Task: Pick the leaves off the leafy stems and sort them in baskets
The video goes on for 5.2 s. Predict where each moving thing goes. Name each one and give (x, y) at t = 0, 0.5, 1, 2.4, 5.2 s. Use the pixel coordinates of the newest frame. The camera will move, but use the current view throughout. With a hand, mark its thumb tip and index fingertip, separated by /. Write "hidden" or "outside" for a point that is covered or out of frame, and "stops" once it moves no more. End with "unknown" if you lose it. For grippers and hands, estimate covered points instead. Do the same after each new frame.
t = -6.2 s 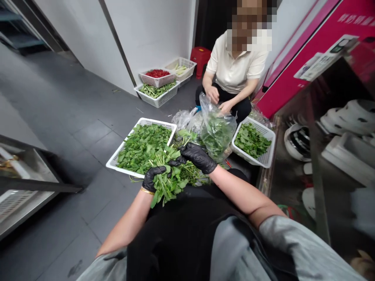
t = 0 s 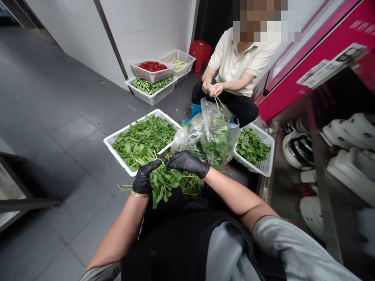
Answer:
bunch of leafy green stems: (162, 176) (158, 181) (159, 177) (174, 181) (146, 182)
right hand: (165, 167)/(169, 169) (162, 166)/(165, 171) (163, 122)/(164, 123) (202, 137)/(201, 145) (170, 109)/(169, 113)

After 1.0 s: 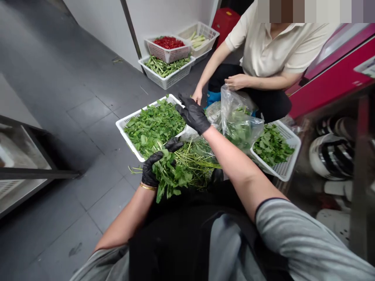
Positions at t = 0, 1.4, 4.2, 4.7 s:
bunch of leafy green stems: (169, 170) (185, 178) (155, 173) (161, 170)
right hand: (177, 109)/(178, 111) (224, 133)/(221, 142) (187, 93)/(185, 98) (170, 140)/(168, 142)

